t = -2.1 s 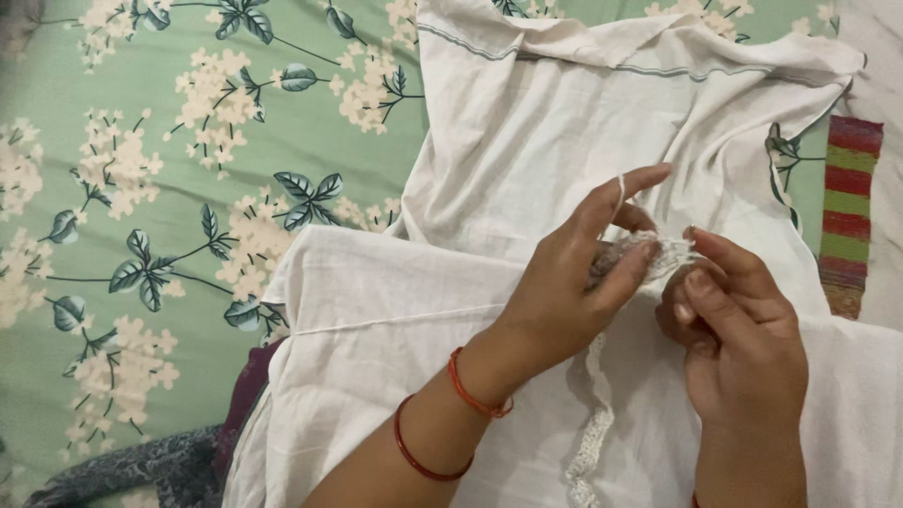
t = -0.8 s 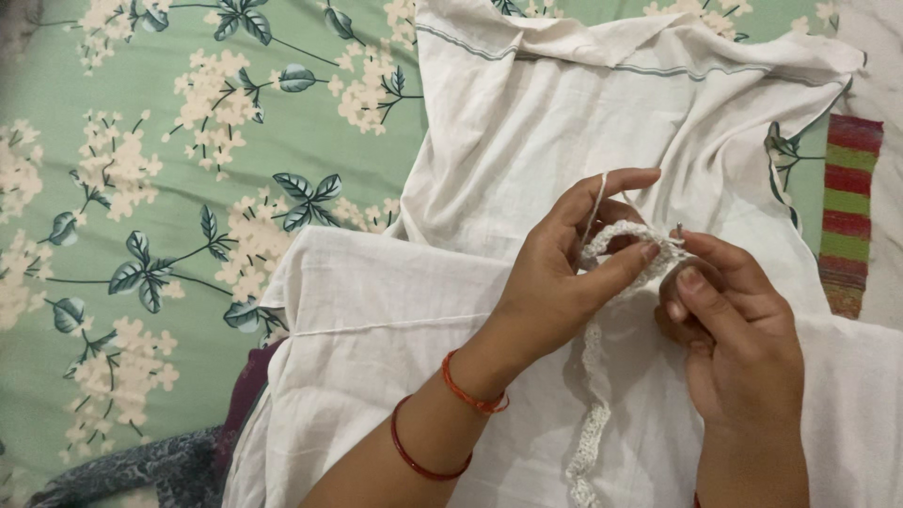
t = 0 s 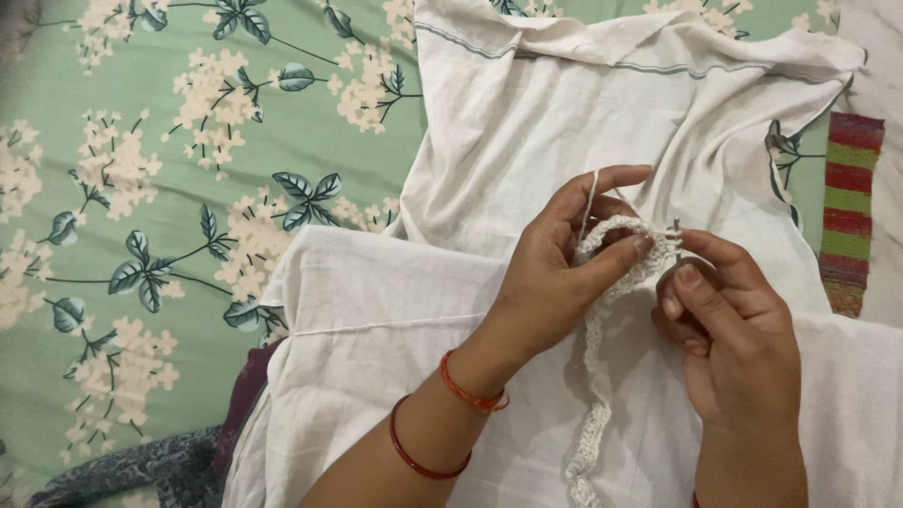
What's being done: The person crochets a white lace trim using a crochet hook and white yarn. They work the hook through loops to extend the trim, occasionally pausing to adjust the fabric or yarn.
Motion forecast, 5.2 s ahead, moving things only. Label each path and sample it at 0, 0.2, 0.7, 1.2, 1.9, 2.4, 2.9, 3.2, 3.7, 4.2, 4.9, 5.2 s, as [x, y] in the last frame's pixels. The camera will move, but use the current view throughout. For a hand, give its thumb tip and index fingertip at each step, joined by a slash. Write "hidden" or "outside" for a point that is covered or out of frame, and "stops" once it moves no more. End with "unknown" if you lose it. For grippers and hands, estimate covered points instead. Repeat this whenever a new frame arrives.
metal crochet hook: [677, 243] [676, 253] [667, 257] [674, 257] [683, 249] [686, 247] [672, 257] [672, 249] [666, 269] [676, 259] [656, 246] [653, 240]
white crocheted lace trim: [594, 350] [594, 349] [594, 347] [595, 347] [596, 350] [598, 359] [595, 359] [593, 359] [595, 377] [599, 377] [594, 349] [594, 346]
left hand: [646, 249]/[643, 172] [645, 245]/[645, 173] [638, 244]/[640, 176] [633, 239]/[613, 140] [630, 218]/[620, 149] [657, 258]/[617, 146] [661, 257]/[617, 129] [657, 273]/[623, 130] [655, 273]/[705, 179] [655, 273]/[704, 178] [638, 257]/[600, 122] [639, 244]/[597, 112]
right hand: [688, 271]/[678, 240] [684, 272]/[679, 239] [670, 273]/[671, 238] [681, 276]/[679, 242] [689, 276]/[685, 237] [697, 273]/[690, 238] [683, 279]/[677, 241] [681, 278]/[677, 239] [675, 282]/[671, 248] [684, 270]/[687, 234] [669, 273]/[675, 249] [669, 268]/[673, 246]

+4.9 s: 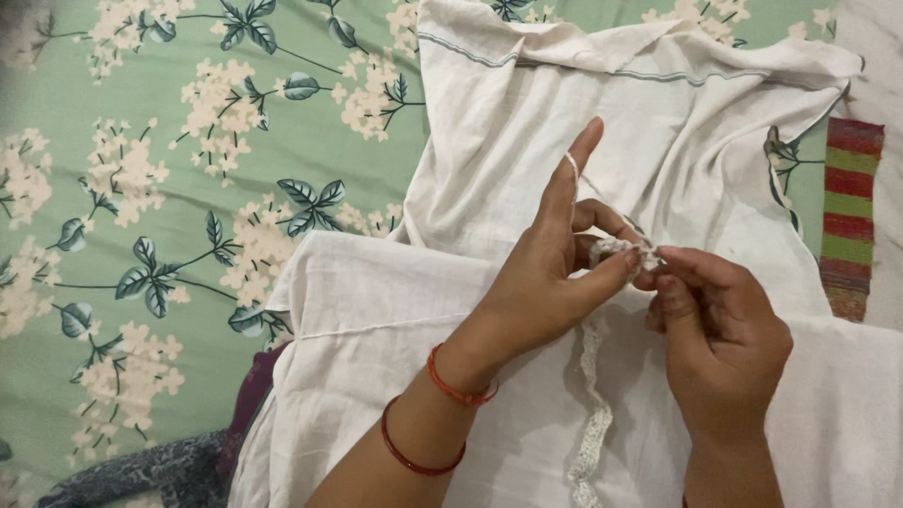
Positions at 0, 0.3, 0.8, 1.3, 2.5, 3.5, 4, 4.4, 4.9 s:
metal crochet hook: [650, 250] [647, 244] [639, 248] [629, 253] [676, 248] [654, 265] [649, 263] [650, 265] [662, 245]
white crocheted lace trim: [590, 353] [589, 350] [584, 346] [585, 345] [590, 351] [592, 350] [591, 351] [591, 352] [593, 378]
left hand: [632, 261]/[593, 127] [632, 248]/[589, 118] [615, 244]/[584, 129] [602, 229]/[612, 162] [629, 243]/[645, 186] [625, 244]/[639, 190] [621, 237]/[632, 190] [622, 239]/[632, 195] [648, 291]/[673, 240]
right hand: [663, 276]/[669, 253] [664, 271]/[667, 249] [660, 277]/[657, 253] [659, 286]/[657, 263] [687, 289]/[676, 250] [674, 295]/[664, 260] [671, 291]/[661, 259] [664, 292]/[657, 257] [679, 279]/[666, 250]

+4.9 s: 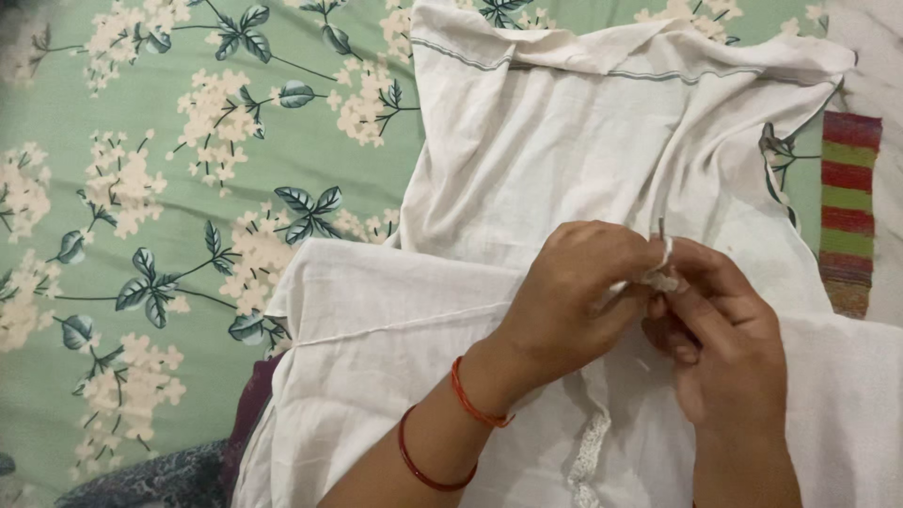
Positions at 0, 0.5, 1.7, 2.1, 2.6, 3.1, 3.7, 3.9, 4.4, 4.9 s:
metal crochet hook: [662, 243] [658, 265] [683, 239] [677, 243] [661, 253] stops
white crocheted lace trim: [594, 378] [595, 353] [591, 361] [587, 377] [588, 358] stops
left hand: [648, 290]/[672, 238] [619, 240]/[627, 183] [656, 274]/[671, 212] [646, 277]/[688, 228] [655, 265]/[664, 208] [638, 256]/[652, 190] [638, 256]/[654, 205] [635, 260]/[655, 202] [651, 265]/[667, 204] [645, 259]/[658, 206]
right hand: [679, 277]/[666, 248] [668, 282]/[664, 251] [691, 289]/[679, 248] [692, 284]/[687, 250] [679, 285]/[673, 253] [668, 280]/[671, 251] [674, 281]/[676, 249] [667, 281]/[669, 251] [676, 277]/[672, 244] [673, 278]/[675, 253]

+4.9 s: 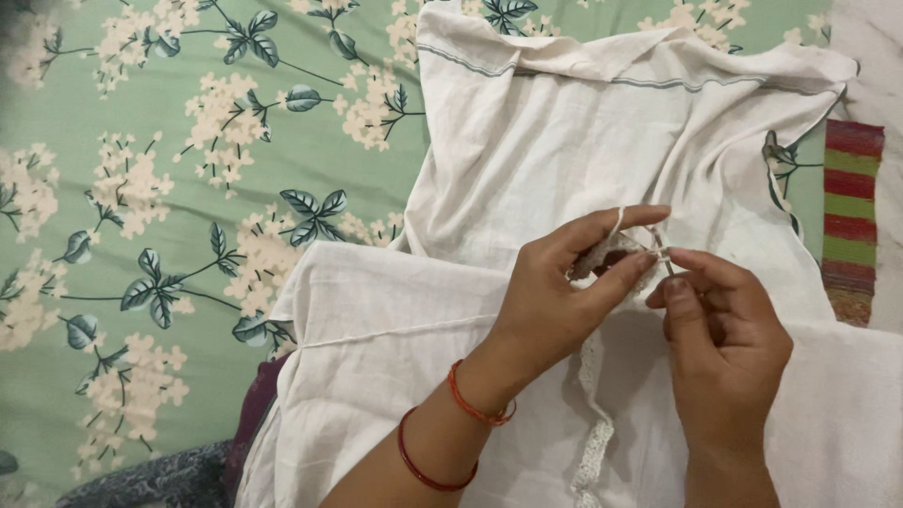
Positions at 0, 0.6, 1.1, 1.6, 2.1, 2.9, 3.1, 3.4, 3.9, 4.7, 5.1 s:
metal crochet hook: [666, 260] [654, 254] [673, 259] [656, 260] [647, 253] [631, 269] [631, 274] [644, 283] [797, 245] [713, 271] [745, 272]
white yarn strand: [412, 327] [411, 326] [413, 326] [412, 326] [411, 326] [403, 325] [403, 326] [403, 329] [391, 335] [607, 200] [385, 346]
left hand: [645, 263]/[658, 210] [627, 253]/[648, 201] [655, 274]/[675, 226] [639, 265]/[661, 204] [627, 255]/[651, 216] [598, 249]/[622, 244] [596, 245]/[616, 244] [614, 252]/[623, 251] [632, 279]/[611, 278] [590, 247]/[601, 164] [616, 255]/[640, 306]
right hand: [674, 282]/[676, 257] [666, 281]/[665, 259] [680, 279]/[677, 250] [672, 279]/[673, 256] [666, 282]/[661, 262] [664, 291]/[658, 273] [661, 294]/[658, 277] [674, 309]/[664, 289] [798, 268]/[767, 265] [726, 287]/[702, 288] [750, 287]/[727, 288]

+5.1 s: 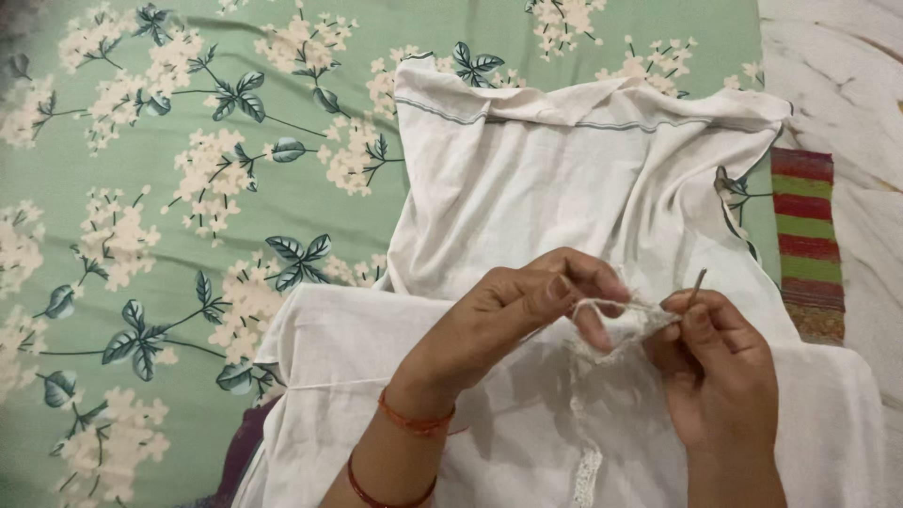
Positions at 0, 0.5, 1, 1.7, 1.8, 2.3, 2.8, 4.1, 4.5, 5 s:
metal crochet hook: [696, 289] [672, 283] [646, 284] [632, 302] [633, 303] [630, 301] [627, 298] [617, 289] [625, 300] [619, 290]
white yarn strand: [360, 382] [383, 381] [374, 382] [378, 380] [379, 380] [380, 380] [379, 380] [387, 373] stops
left hand: [569, 285]/[597, 330] [628, 317]/[619, 220] [606, 301]/[593, 212] [594, 281]/[579, 214] [595, 281]/[580, 215] [594, 280]/[578, 215] [591, 283]/[577, 215] [596, 283]/[586, 217] [595, 285]/[585, 224] [591, 280]/[576, 221]
right hand: [701, 304]/[681, 305] [680, 308]/[659, 293] [654, 314]/[642, 284] [642, 322]/[634, 290] [641, 322]/[632, 290] [642, 320]/[633, 291] [642, 317]/[631, 284] [638, 314]/[629, 283] stops

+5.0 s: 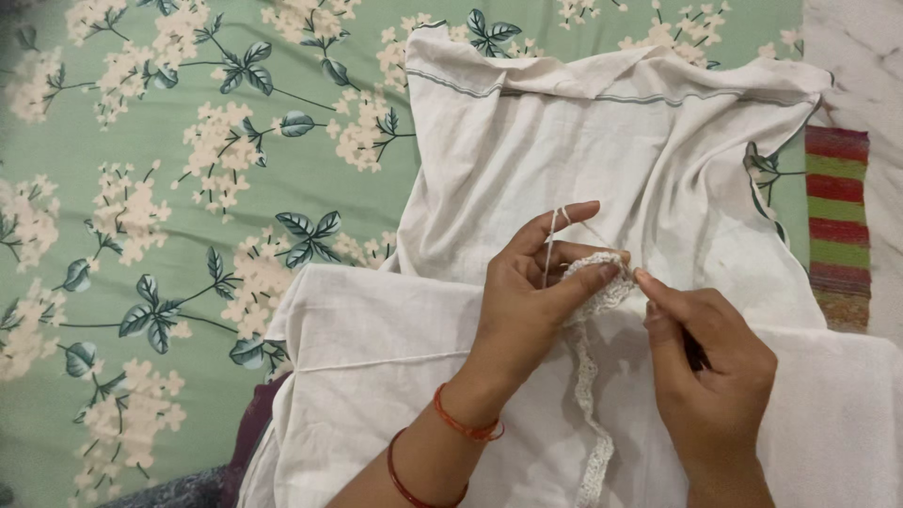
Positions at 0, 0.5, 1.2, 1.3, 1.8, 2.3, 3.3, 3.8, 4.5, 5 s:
metal crochet hook: [636, 279] [637, 292] [644, 285] [644, 286] [634, 281] [638, 297] [658, 282] [632, 275] [629, 269] [626, 278]
white crocheted lace trim: [584, 367] [586, 378] [589, 367] [588, 368] [587, 368] [585, 393] [589, 364] stops
left hand: [606, 268]/[592, 208] [607, 272]/[595, 217] [603, 270]/[593, 217] [602, 270]/[592, 217] [604, 274]/[593, 217] [618, 285]/[616, 246] [534, 220]/[576, 223] [620, 280]/[585, 183] [616, 281]/[579, 183] [611, 273]/[569, 181]

